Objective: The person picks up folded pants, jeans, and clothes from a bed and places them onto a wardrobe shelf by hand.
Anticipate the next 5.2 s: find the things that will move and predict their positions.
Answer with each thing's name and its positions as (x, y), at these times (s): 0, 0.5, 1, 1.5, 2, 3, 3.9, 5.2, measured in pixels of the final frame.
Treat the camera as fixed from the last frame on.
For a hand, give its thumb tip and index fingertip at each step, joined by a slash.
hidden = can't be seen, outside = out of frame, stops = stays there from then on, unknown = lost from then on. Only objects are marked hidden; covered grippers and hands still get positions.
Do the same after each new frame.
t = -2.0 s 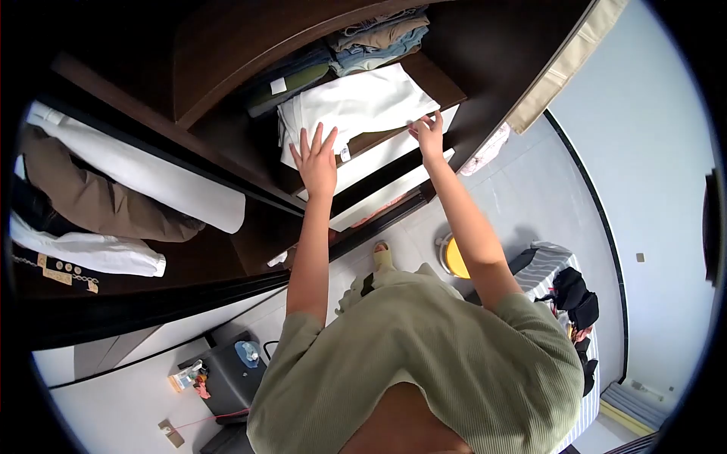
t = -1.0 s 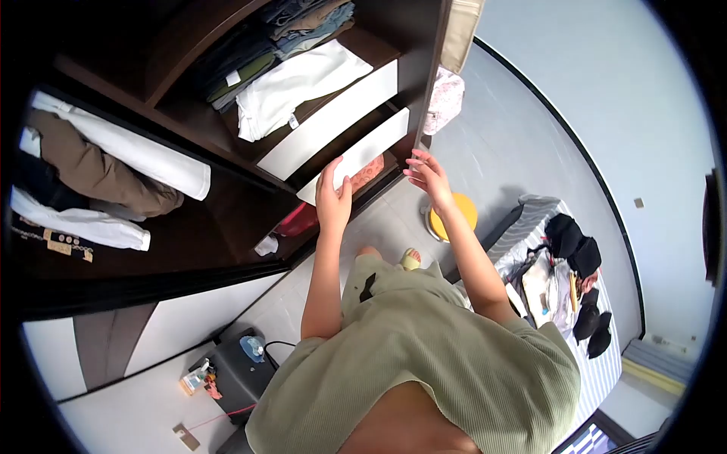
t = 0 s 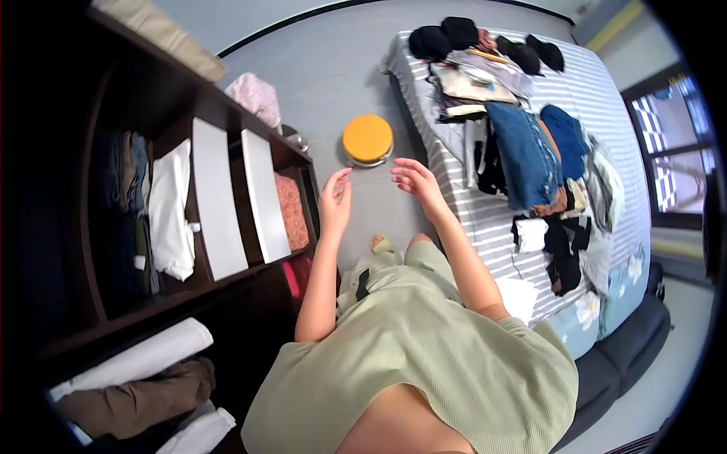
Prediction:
folded white clothes stack: (517, 300) (517, 300) (517, 300) (517, 300) (512, 306) (519, 307) (537, 304) (440, 202)
left hand: (347, 184)/(348, 171) (462, 224)/(467, 214) (515, 303)/(518, 299) (502, 294)/(506, 289) (501, 286)/(503, 278) (510, 299)/(501, 304) (548, 312)/(558, 286) (403, 210)/(399, 147)
right hand: (405, 171)/(397, 162) (504, 228)/(495, 219) (529, 308)/(524, 301) (500, 321)/(502, 323) (496, 319)/(493, 321) (505, 318)/(501, 310) (526, 306)/(523, 296) (480, 220)/(475, 203)

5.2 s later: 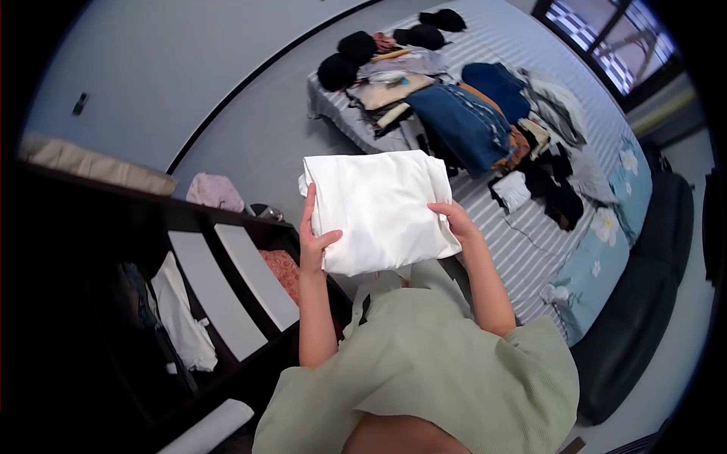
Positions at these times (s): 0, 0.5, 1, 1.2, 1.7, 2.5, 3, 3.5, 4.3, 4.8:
folded white clothes stack: (379, 211) (277, 218) (220, 231) (217, 245) (180, 295) (172, 334) (175, 328) stops
left hand: (341, 235)/(317, 184) (259, 258)/(223, 236) (224, 267)/(195, 274) (226, 279)/(199, 292) (195, 326)/(172, 340) (185, 342)/(176, 343) (196, 338)/(190, 333) (205, 278)/(199, 273) (248, 195)/(244, 187) (319, 174)/(320, 168)
right hand: (429, 206)/(422, 193) (308, 186)/(304, 178) (221, 188)/(220, 190) (208, 204)/(208, 206) (165, 256)/(163, 255) (175, 317)/(165, 317) (181, 293)/(171, 297) (199, 235)/(184, 238) (286, 165)/(273, 154) (372, 177)/(366, 159)

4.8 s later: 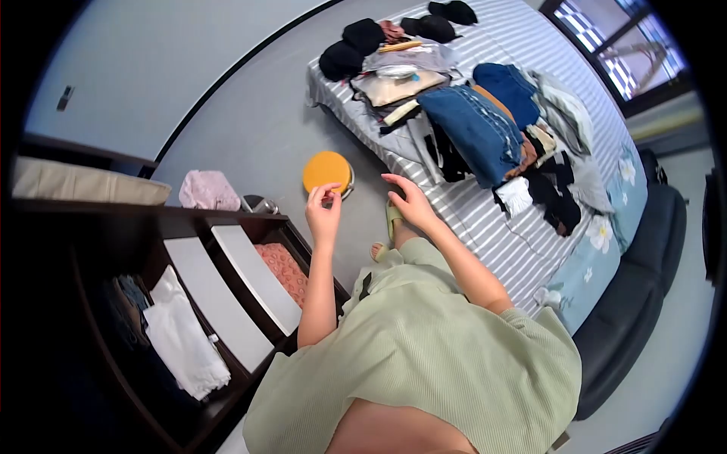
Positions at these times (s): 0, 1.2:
left hand: (336, 193)/(338, 186) (479, 147)/(473, 152)
right hand: (391, 196)/(386, 177) (501, 162)/(509, 170)

